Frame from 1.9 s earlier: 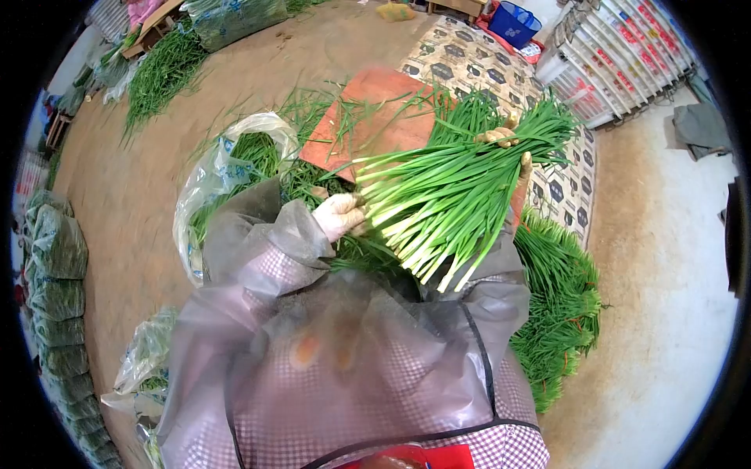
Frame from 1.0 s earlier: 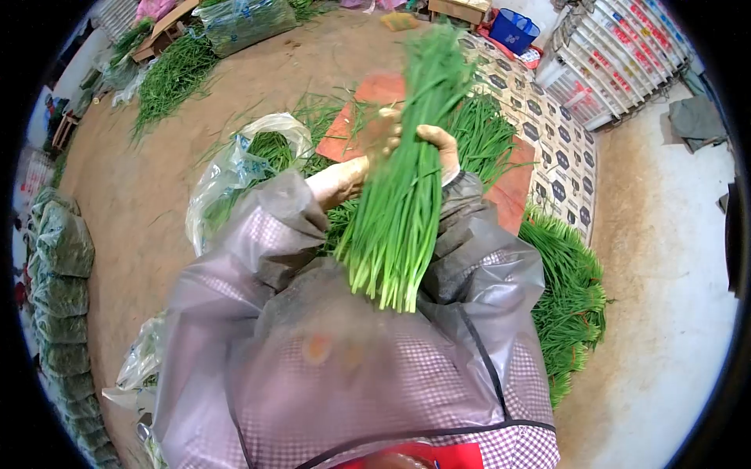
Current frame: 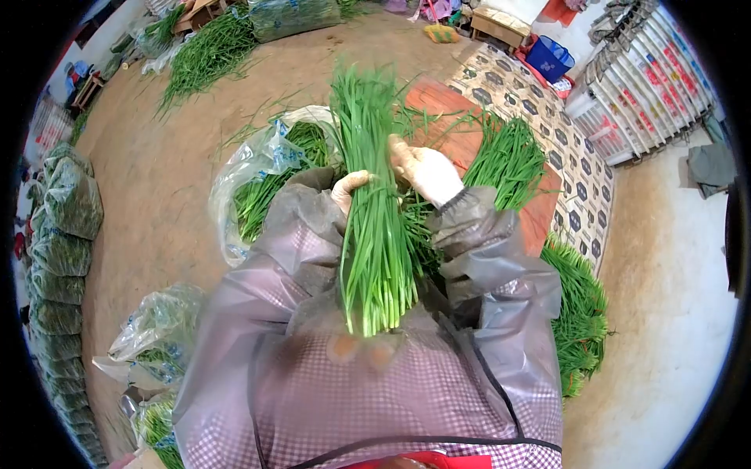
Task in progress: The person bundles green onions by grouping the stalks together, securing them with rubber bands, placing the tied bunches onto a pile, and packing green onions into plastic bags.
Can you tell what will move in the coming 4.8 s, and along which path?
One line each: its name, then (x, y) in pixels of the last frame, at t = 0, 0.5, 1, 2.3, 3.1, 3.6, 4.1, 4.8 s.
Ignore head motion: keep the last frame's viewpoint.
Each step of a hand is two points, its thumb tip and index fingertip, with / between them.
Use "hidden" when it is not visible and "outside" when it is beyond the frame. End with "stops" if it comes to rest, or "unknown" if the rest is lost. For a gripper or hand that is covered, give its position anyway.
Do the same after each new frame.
bunch of green onions: (373, 205) (371, 210) (344, 204) (270, 179) (263, 176) (267, 175) (313, 162) (318, 167)
left hand: (358, 175)/(391, 178) (348, 168)/(387, 170) (335, 159)/(370, 150) (230, 137)/(253, 111) (222, 143)/(250, 107) (228, 140)/(250, 114) (289, 132)/(324, 110) (303, 134)/(330, 113)
right hand: (392, 144)/(402, 172) (367, 193)/(370, 181) (424, 153)/(405, 155) (393, 153)/(381, 154) (349, 247)/(338, 236) (376, 269)/(374, 270) (372, 155)/(372, 155) (352, 131)/(348, 135)

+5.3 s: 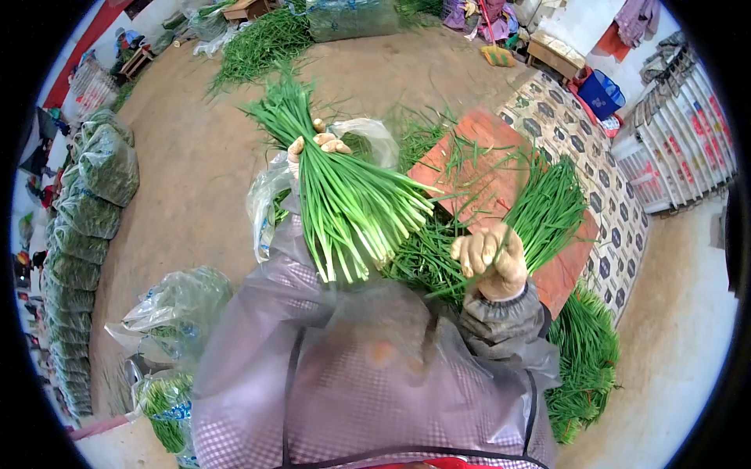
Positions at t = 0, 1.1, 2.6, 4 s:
bunch of green onions: (333, 182) (322, 184) (317, 171) (519, 200)
left hand: (300, 141)/(317, 123) (287, 144)/(304, 123) (290, 135)/(308, 116) (508, 244)/(518, 181)
right hand: (501, 256)/(488, 254) (375, 232)/(369, 225) (462, 226)/(465, 199) (508, 208)/(495, 182)

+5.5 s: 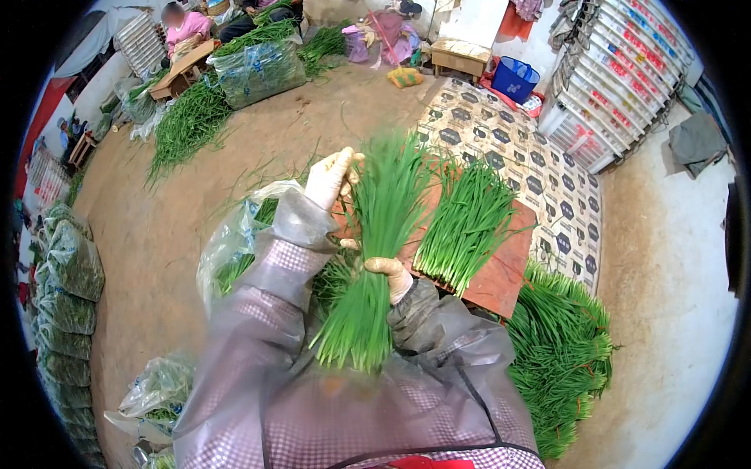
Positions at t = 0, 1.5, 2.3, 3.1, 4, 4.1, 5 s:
bunch of green onions: (379, 244) (375, 245) (378, 245) (374, 241) (377, 243) (376, 244) (430, 233)
left hand: (347, 150)/(359, 156) (307, 160)/(307, 172) (323, 118)/(326, 125) (326, 138)/(333, 139) (379, 112)/(372, 112) (356, 91)/(350, 92) (329, 273)/(331, 284)
right hand: (370, 265)/(346, 244) (370, 268)/(348, 250) (371, 266)/(351, 247) (364, 269)/(350, 252) (362, 268)/(354, 252) (364, 267)/(358, 251) (458, 200)/(452, 196)

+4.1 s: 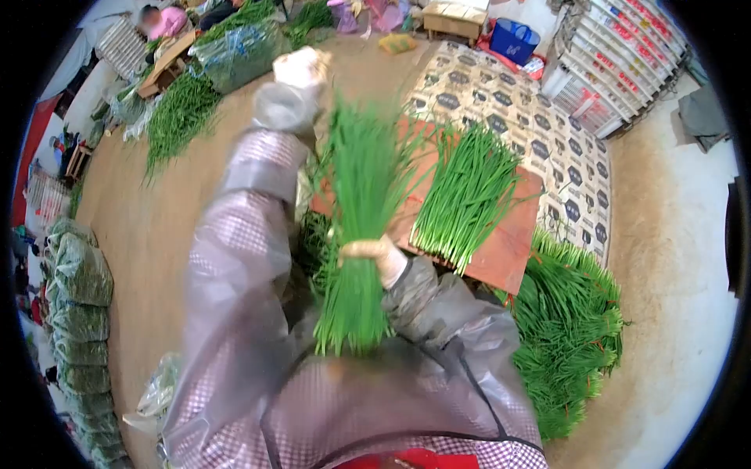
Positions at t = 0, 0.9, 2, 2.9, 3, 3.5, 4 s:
bunch of green onions: (359, 225) (418, 210) (543, 189) (506, 201) (485, 192) (469, 181) (473, 188)
left hand: (328, 60)/(322, 62) (311, 260)/(316, 271) (337, 204)/(346, 205) (367, 228)/(365, 233) (390, 188)/(393, 198) (464, 240)/(427, 191) (463, 241)/(431, 189)
right hand: (347, 252)/(341, 233) (448, 171)/(440, 167) (585, 162)/(574, 154) (510, 167)/(497, 165) (492, 165)/(481, 165) (466, 165)/(477, 165) (523, 205)/(518, 215)

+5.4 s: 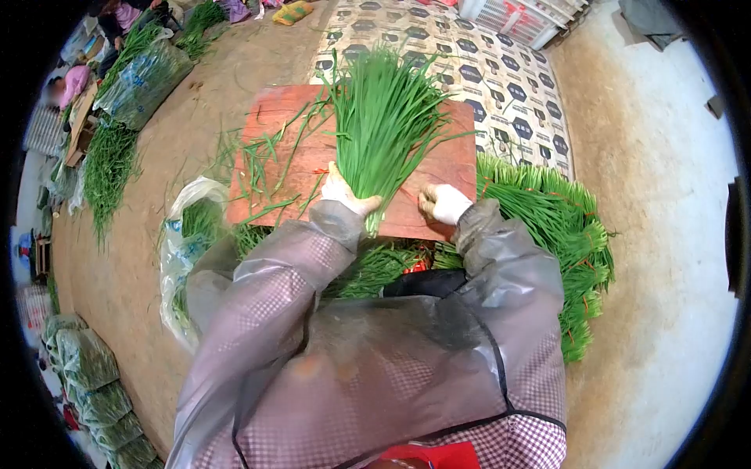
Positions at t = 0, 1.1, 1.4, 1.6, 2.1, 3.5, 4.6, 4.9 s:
bunch of green onions: (375, 141) (376, 125) (367, 130) (366, 131) (372, 131) (369, 142) stops
left hand: (378, 200)/(326, 162) (362, 191)/(344, 175) (330, 184)/(333, 168) (317, 167)/(316, 159) (339, 165)/(339, 161) (323, 177)/(317, 173) (316, 172)/(324, 166) (333, 217)/(329, 214)
right hand: (421, 203)/(424, 202) (327, 165)/(325, 156) (330, 159)/(330, 154) (328, 160)/(329, 156) (331, 155)/(329, 149) (335, 178)/(331, 174) (337, 168)/(331, 169) (338, 165)/(331, 166)

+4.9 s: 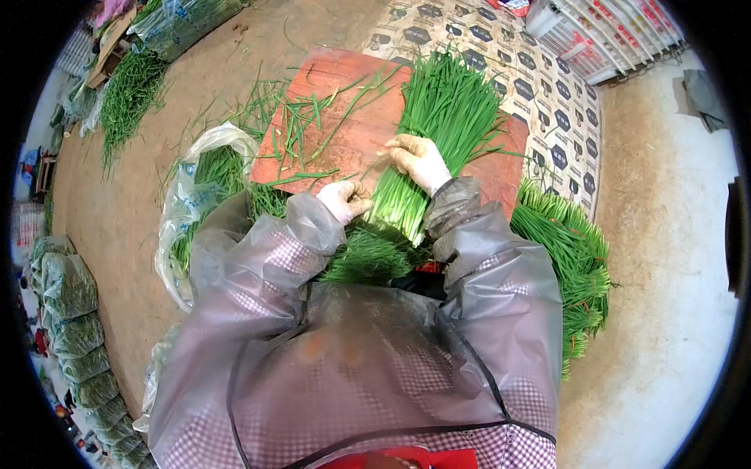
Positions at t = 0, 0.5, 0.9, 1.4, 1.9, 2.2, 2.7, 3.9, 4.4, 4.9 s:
bunch of green onions: (432, 138) (434, 137) (435, 137) (442, 126) (444, 139) (460, 151) (444, 187) (442, 183) (447, 191) (442, 186)
red tie band: (383, 151) (384, 148) (382, 144) (382, 141) (388, 133) (388, 111) (375, 207) (380, 213) stops
left hand: (372, 204)/(367, 200) (302, 164)/(298, 171) (364, 144)/(366, 152) (374, 184)/(382, 122) (388, 184)/(380, 135) (371, 173)/(384, 119) (373, 192)/(386, 152) (374, 202)/(387, 154) (375, 193)/(387, 152) (375, 200)/(388, 152)
right hand: (393, 152)/(384, 151) (393, 150)/(384, 149) (389, 150)/(380, 149) (394, 147)/(383, 143) (390, 131)/(384, 126) (398, 113)/(387, 108) (349, 241)/(342, 235) (448, 196)/(468, 208) (563, 191)/(565, 195) (482, 163)/(484, 162)

